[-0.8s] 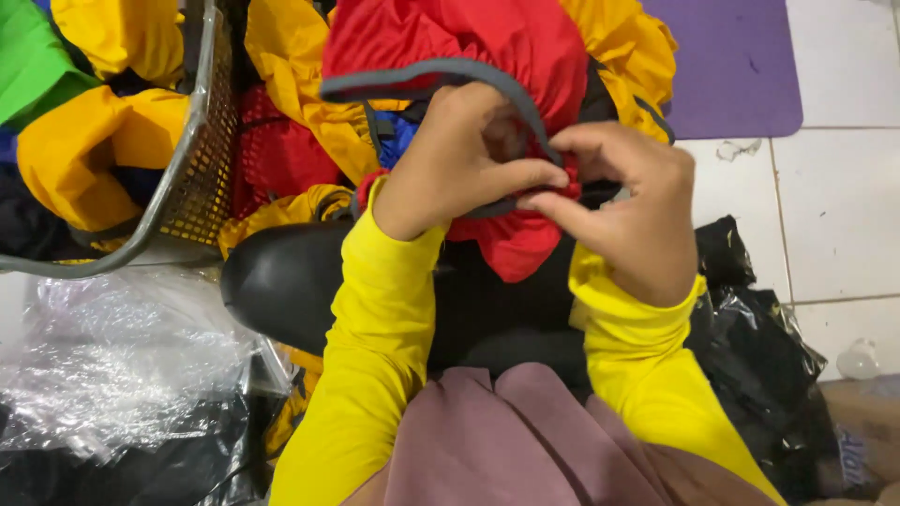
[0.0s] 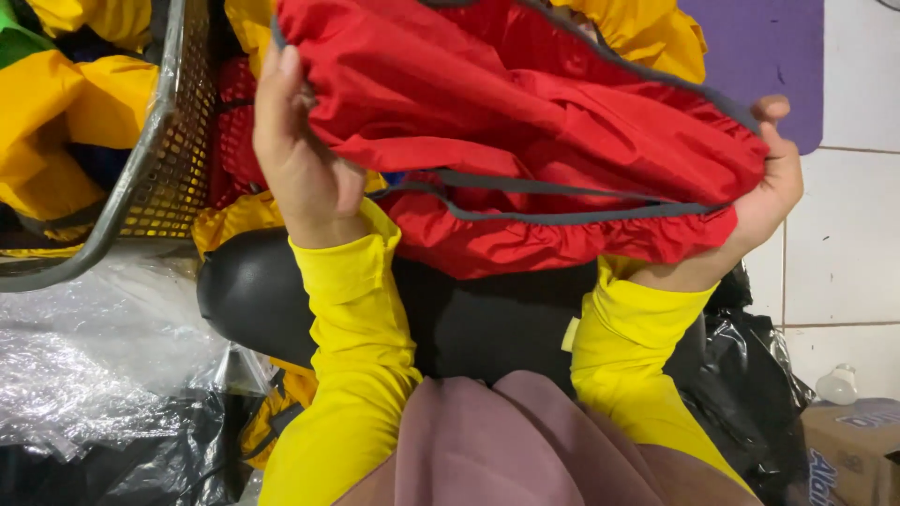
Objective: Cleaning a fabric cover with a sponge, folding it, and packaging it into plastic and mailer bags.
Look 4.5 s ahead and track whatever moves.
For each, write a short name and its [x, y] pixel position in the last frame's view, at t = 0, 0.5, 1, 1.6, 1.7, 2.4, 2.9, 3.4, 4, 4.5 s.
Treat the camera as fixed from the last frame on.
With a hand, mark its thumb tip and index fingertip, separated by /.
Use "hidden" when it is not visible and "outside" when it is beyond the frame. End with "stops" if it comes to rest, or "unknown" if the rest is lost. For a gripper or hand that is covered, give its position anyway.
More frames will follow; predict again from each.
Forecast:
red fabric cover with gray trim: [513, 134] [561, 203] [517, 174] [452, 127] [452, 154] [545, 195] [543, 197] [510, 165] [473, 169] [483, 170]
black motorcycle seat: [464, 309] [464, 309] [464, 309] [464, 309] [464, 309] [464, 309] [464, 309] [464, 309] [454, 336] [435, 313]
left hand: [294, 57]/[302, 23] [574, 156]/[515, 12] [543, 91]/[529, 108] [568, 193]/[537, 205] [567, 173]/[532, 198] [603, 235]/[607, 119] [589, 191]/[591, 177] [530, 137]/[524, 148] [482, 194]/[468, 188] [468, 202]/[455, 189]
right hand: [765, 126]/[768, 112] [741, 154]/[711, 153] [741, 179]/[749, 158] [516, 216]/[543, 119] [511, 207]/[527, 132] [629, 165]/[602, 191] [642, 171]/[607, 177] [892, 368]/[852, 306] [672, 411]/[684, 380] [603, 407]/[624, 396]

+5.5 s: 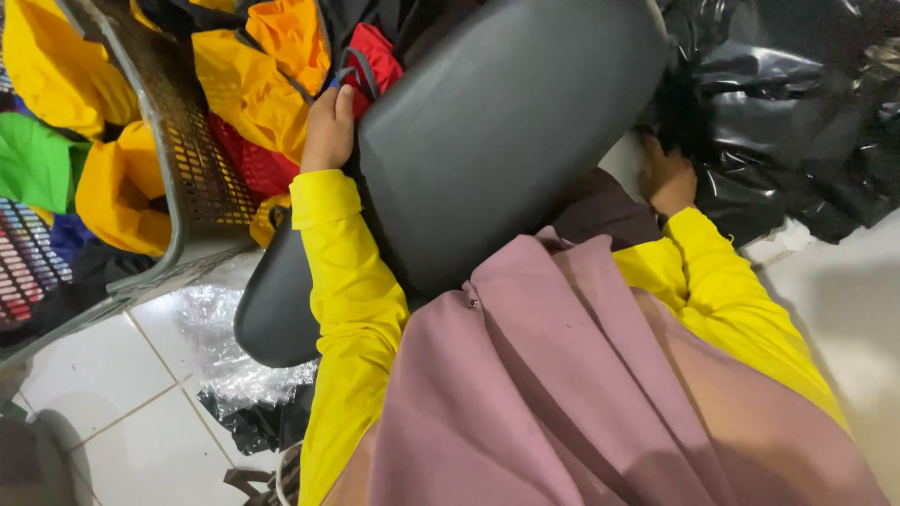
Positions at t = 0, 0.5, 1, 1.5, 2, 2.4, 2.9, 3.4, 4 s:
red fabric cover with gray trim: [370, 67] [318, 78] [312, 87] [375, 77] [401, 49] [385, 125] [381, 135] [381, 135] [392, 114]
black motorcycle seat: [464, 169] [448, 162] [432, 154] [440, 142] [458, 112] [446, 130] [458, 133] [481, 128] [487, 125]
black-handled scissors: hidden [645, 170] [744, 39] [509, 43] outside [586, 7] [603, 7] outside [543, 93]
small yellow sponge: hidden [661, 146] [791, 39] [551, 3] outside outside outside outside [607, 44]
left hand: [346, 86]/[353, 108] [282, 119]/[292, 117] [285, 158]/[287, 150] [413, 183]/[403, 175] [414, 147]/[410, 153] [447, 237]/[431, 244] [233, 282]/[253, 279] [267, 294]/[275, 301] [463, 197]/[453, 196]
right hand: [642, 165]/[644, 135] [639, 153]/[654, 131] [811, 5]/outside [519, 1]/outside outside outside outside outside [570, 82]/[555, 76]

